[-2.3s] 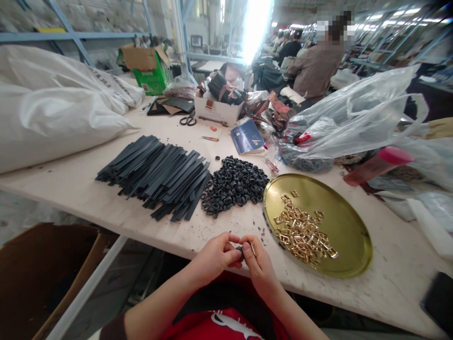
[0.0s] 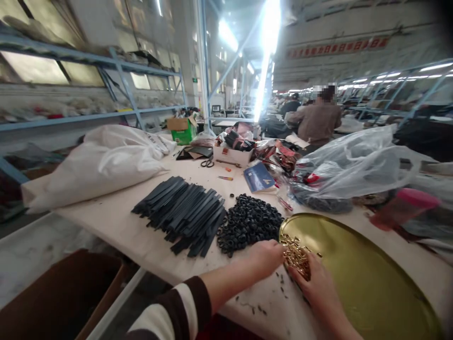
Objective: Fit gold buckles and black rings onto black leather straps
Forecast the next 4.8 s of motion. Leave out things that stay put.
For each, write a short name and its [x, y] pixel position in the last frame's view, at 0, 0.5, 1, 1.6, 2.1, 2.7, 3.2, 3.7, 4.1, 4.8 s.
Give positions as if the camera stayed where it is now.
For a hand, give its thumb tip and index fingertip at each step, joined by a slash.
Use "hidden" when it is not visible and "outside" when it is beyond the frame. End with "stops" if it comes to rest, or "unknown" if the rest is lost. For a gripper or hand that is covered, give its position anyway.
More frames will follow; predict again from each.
black leather strap: hidden hidden [215, 296] [223, 306] [247, 295] [248, 286] [250, 272] [242, 281] [244, 296] [251, 298]
gold buckle: hidden hidden hidden hidden hidden hidden [273, 266] [253, 290] [254, 288] [250, 303]
black ring: hidden hidden hidden [257, 256] [258, 285] hidden hidden hidden hidden hidden
pile of gold buckles: [295, 255] [303, 268] stops
right hand: [292, 266]/[304, 250] [263, 269]/[266, 250] [245, 254]/[244, 263] [258, 255]/[257, 248] [260, 286]/[260, 278] [269, 280]/[269, 277] [276, 265]/[276, 276] [258, 288]/[255, 296] [259, 286]/[259, 284] [255, 292]/[253, 301]

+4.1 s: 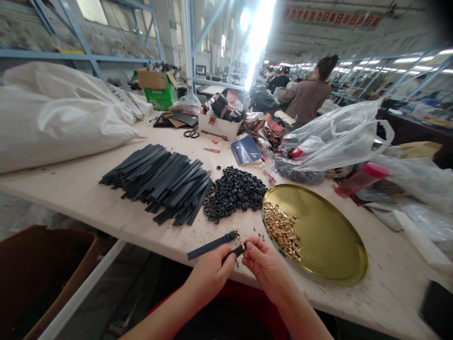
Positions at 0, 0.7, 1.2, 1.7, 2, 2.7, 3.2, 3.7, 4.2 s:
black leather strap: [233, 254] [239, 255] [233, 269] [207, 232] [207, 227] [224, 248] [223, 254] [234, 260] [239, 278]
gold buckle: [243, 246] [238, 259] [235, 266] [233, 260] [232, 256] [230, 247] [237, 251] [252, 257] [257, 273]
black ring: hidden hidden hidden hidden [220, 221] [240, 246] [236, 260] [238, 259] [242, 278]
left hand: [235, 254]/[238, 264] [239, 257]/[238, 268] [241, 269]/[233, 280] [208, 231]/[208, 236] [209, 228]/[208, 234] [229, 253]/[230, 245] [232, 255]/[227, 256] [238, 266]/[236, 262] [242, 284]/[245, 278]
right hand: [248, 244]/[247, 242] [244, 249]/[241, 257] [237, 262]/[242, 269] [221, 221]/[217, 225] [219, 217]/[219, 222] [244, 236]/[233, 246] [237, 251]/[234, 258] [241, 254]/[239, 256] [246, 269]/[243, 275]

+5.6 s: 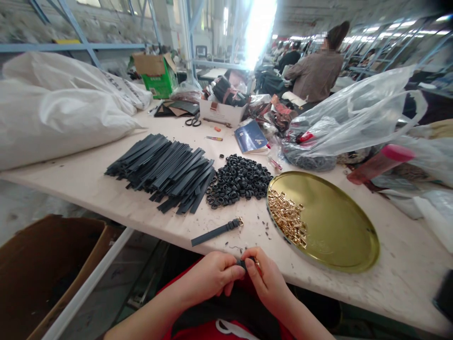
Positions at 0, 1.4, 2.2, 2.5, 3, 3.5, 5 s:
black leather strap: [241, 264] [217, 238] hidden hidden hidden hidden hidden
black leather strap: hidden hidden [218, 251] [218, 247] [216, 248] [232, 223] [239, 222]
gold buckle: [256, 261] hidden [249, 228] stops
black ring: hidden hidden hidden hidden [251, 195] [243, 211] hidden
left hand: [240, 270]/[237, 286] [185, 179]/[183, 180] [234, 226]/[234, 223] [233, 219]/[233, 215] [229, 223]/[234, 220] [236, 221]/[235, 229] [244, 222]/[242, 233]
right hand: [247, 260]/[242, 262] [233, 219]/[231, 220] [249, 193]/[249, 194] [246, 193]/[246, 195] [253, 199]/[253, 197] [248, 210]/[248, 209] [282, 194]/[284, 200]

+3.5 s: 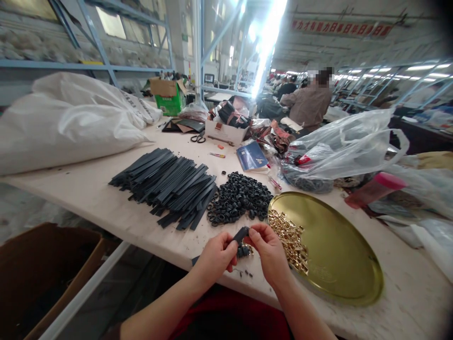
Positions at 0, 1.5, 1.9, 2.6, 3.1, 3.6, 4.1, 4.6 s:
black leather strap: [234, 243] [242, 243] [233, 260] [232, 245] [240, 256] [244, 259] [242, 261] [240, 242]
gold buckle: hidden hidden [259, 243] [246, 247] [253, 244] [240, 261] [238, 259] [234, 241]
left hand: [238, 242]/[237, 249] [247, 243]/[244, 254] [258, 240]/[252, 246] [239, 246]/[239, 252] [244, 259]/[245, 267] [244, 265]/[241, 275] [242, 264]/[237, 273] [241, 248]/[239, 246]
right hand: [251, 231]/[250, 229] [284, 215]/[285, 221] [265, 240]/[262, 244] [250, 243]/[246, 246] [254, 247]/[253, 245] [249, 256]/[244, 263] [245, 260]/[242, 263] [254, 231]/[246, 243]

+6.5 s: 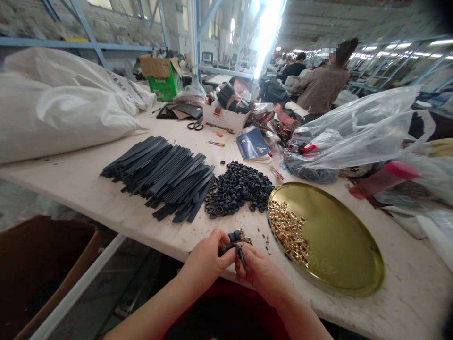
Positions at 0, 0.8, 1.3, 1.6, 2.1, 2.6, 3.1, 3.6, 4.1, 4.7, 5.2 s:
black leather strap: [229, 248] [240, 284] [238, 305] [238, 294] [223, 237] [209, 234] stops
black leather strap: hidden hidden hidden hidden hidden hidden [216, 285] [211, 273] [220, 253] [208, 230] [188, 326]
gold buckle: [239, 245] [256, 278] [255, 297] [256, 285] [240, 230] hidden hidden hidden hidden hidden [240, 228]
black ring: hidden hidden hidden hidden hidden hidden hidden [259, 212] [249, 226] [245, 248] [240, 269]
left hand: [235, 250]/[229, 247] [247, 296]/[252, 278] [242, 321]/[256, 293] [243, 304]/[244, 307] [222, 234]/[218, 242] [191, 194]/[192, 196] [239, 259]/[241, 261] [228, 242]/[236, 242] [232, 234]/[237, 234] [196, 213]/[193, 205] [228, 280]/[239, 277]
right hand: [240, 246]/[233, 251] [246, 277]/[244, 279] [242, 300]/[241, 304] [246, 285]/[240, 286] [233, 228]/[229, 230] [237, 223]/[233, 222] [250, 222]/[246, 229] [259, 213]/[258, 217] [247, 227]/[250, 231] [240, 255]/[244, 263] [242, 260]/[249, 265]

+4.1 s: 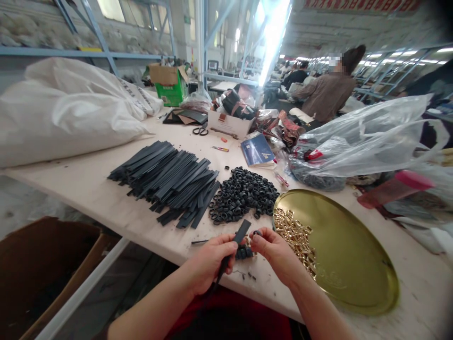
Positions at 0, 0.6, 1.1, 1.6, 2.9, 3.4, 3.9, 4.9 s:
black leather strap: [226, 262] [213, 238] [193, 339] [197, 335] hidden [240, 242] [242, 255] hidden
gold buckle: hidden hidden hidden hidden hidden [260, 249] [255, 264] [273, 277]
black ring: [256, 234] [251, 257] [246, 280] [241, 266] hidden hidden hidden hidden
left hand: [238, 242]/[243, 242] [202, 219]/[199, 211] [235, 291]/[246, 289] [238, 281]/[247, 291] unknown
right hand: [253, 235]/[256, 239] [247, 264]/[251, 273] [249, 271]/[255, 276] [241, 265]/[241, 264] unknown

